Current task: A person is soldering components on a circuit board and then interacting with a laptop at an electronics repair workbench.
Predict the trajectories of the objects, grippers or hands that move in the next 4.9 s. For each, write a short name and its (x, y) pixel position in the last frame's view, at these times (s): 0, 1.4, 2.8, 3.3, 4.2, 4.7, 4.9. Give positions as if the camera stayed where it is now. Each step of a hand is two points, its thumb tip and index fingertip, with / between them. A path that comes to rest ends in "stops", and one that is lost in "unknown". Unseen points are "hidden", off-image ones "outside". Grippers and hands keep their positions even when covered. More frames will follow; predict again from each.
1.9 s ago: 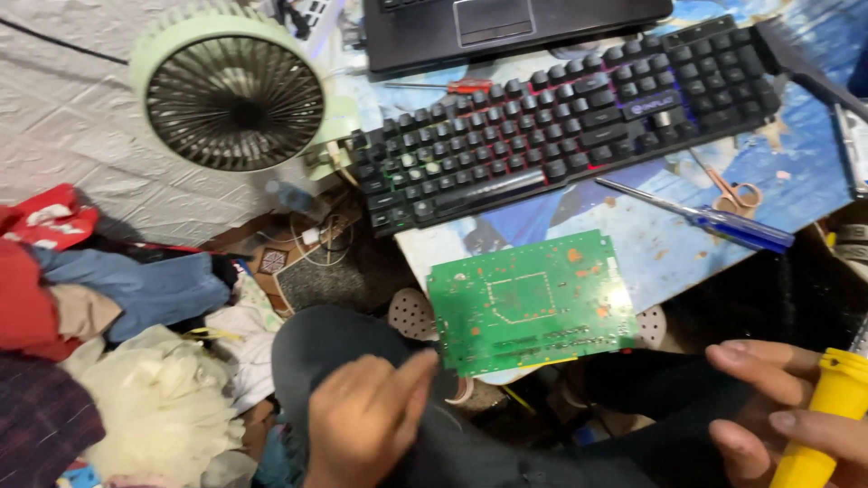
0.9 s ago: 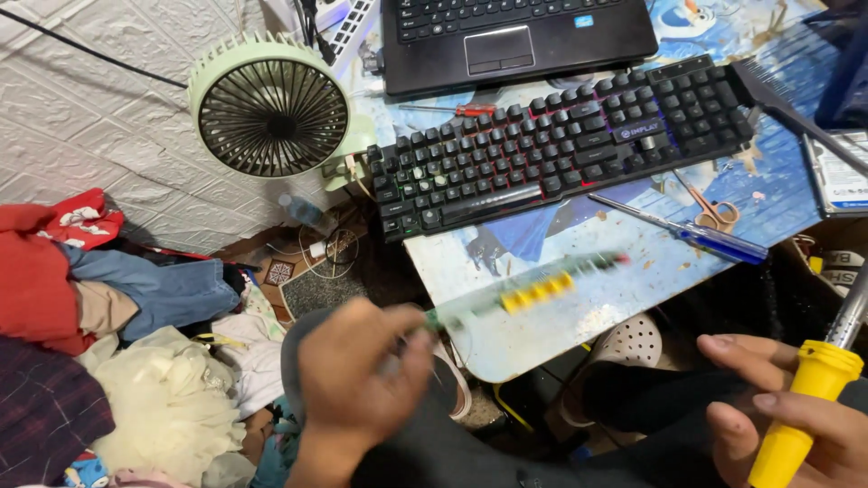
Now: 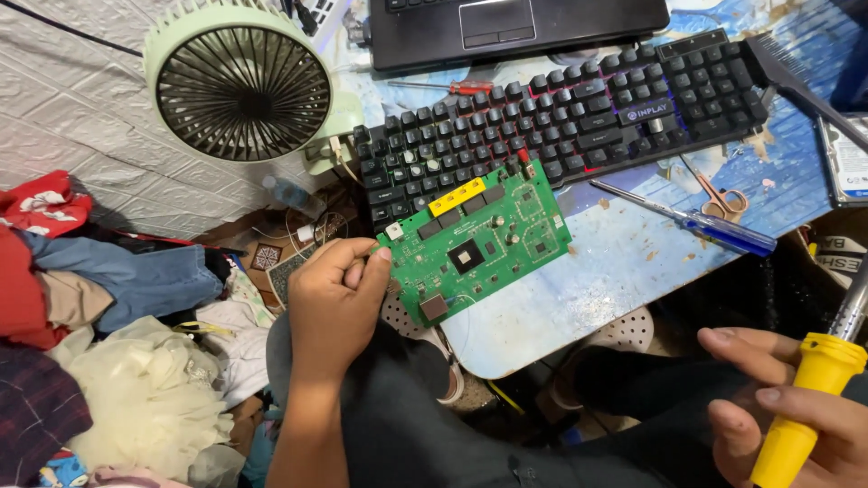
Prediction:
yellow-handled soldering iron: (823, 369) (805, 359) (801, 355) (800, 354) (785, 343) stops
left hand: (380, 252)/(382, 259) (385, 256)/(391, 254) (390, 261)/(391, 249) (391, 263)/(388, 247) (392, 266)/(385, 247) stops
right hand: (731, 401)/(774, 398) (718, 391)/(756, 385) (715, 392)/(755, 384) (714, 389)/(752, 383) (712, 385)/(739, 380) stops

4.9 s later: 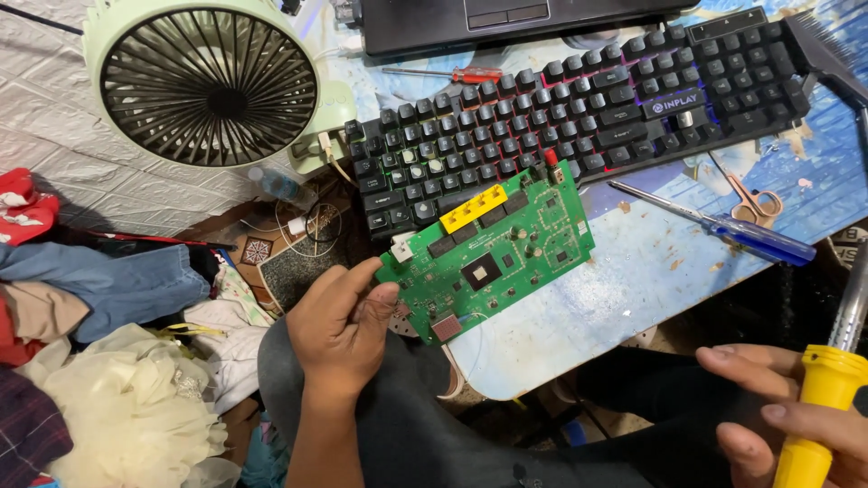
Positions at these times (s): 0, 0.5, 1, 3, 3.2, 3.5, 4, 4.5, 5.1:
yellow-handled soldering iron: (830, 380) (828, 377) (825, 376) hidden hidden hidden (787, 377) (792, 368) (803, 368)
left hand: (390, 290)/(378, 263) (390, 291)/(378, 264) (390, 291)/(378, 262) (367, 281)/(382, 257) (367, 278)/(382, 255) (367, 278)/(381, 253) (369, 275)/(385, 262) (372, 275)/(387, 264) (372, 269)/(387, 261)
right hand: (742, 421)/(777, 420) (739, 418)/(775, 418) (739, 417)/(770, 412) (732, 393)/(717, 339) (734, 395)/(716, 340) (728, 397)/(711, 346) (726, 409)/(756, 393) (717, 416)/(747, 396) (724, 414)/(754, 404)

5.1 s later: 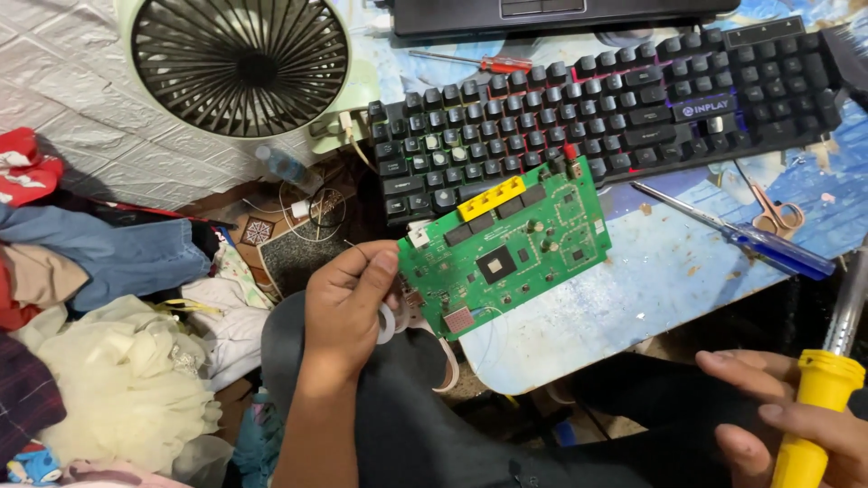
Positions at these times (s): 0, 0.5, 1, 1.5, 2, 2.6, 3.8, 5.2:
green circuit board: (505, 248) (501, 270) (499, 269) (500, 268) (498, 266) (500, 270) (507, 271) (509, 272)
yellow-handled soldering iron: (826, 382) (839, 388) (850, 392) (846, 391) (846, 393) (844, 391) (835, 387) (828, 385)
right hand: (740, 424)/(772, 416) (749, 430)/(778, 418) (755, 435)/(785, 425) (754, 436)/(778, 423) (751, 436)/(780, 422) (751, 433)/(780, 424) (743, 435)/(778, 424) (739, 435)/(769, 415)

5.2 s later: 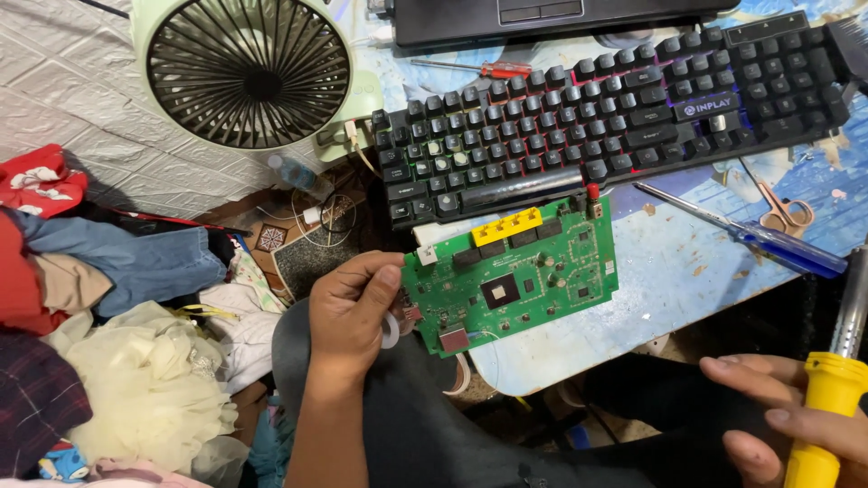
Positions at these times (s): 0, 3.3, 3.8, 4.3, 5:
green circuit board: (511, 274) (753, 205) stops
yellow-handled soldering iron: (834, 384) outside outside outside outside
left hand: (392, 269)/(401, 261) (318, 277)/(324, 264) unknown
right hand: (744, 435)/(774, 415) outside outside outside (855, 32)/(795, 7)

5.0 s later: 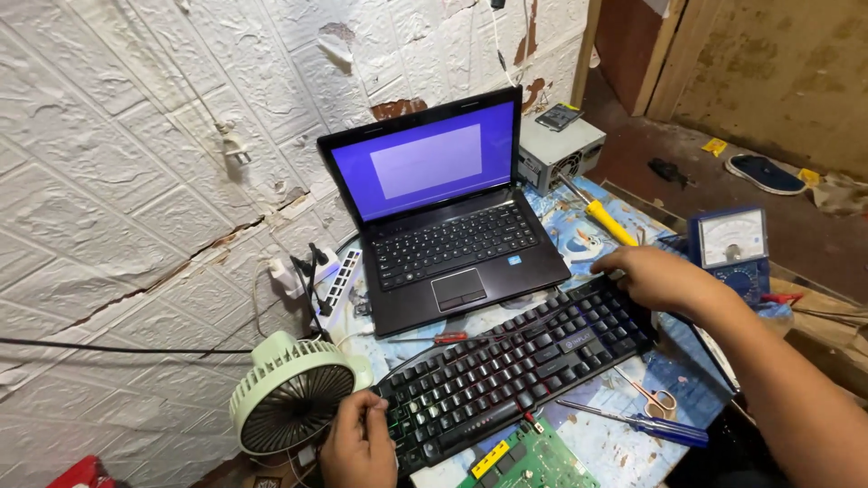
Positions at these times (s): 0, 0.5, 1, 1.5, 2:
left hand: (373, 409)/(382, 406) (383, 413)/(384, 387) (401, 408)/(368, 388) (383, 407)/(351, 396) (412, 465)/(424, 446)
right hand: (626, 284)/(594, 272) (634, 281)/(598, 270) (605, 267)/(601, 262) (601, 271)/(597, 270) (581, 411)/(563, 387)

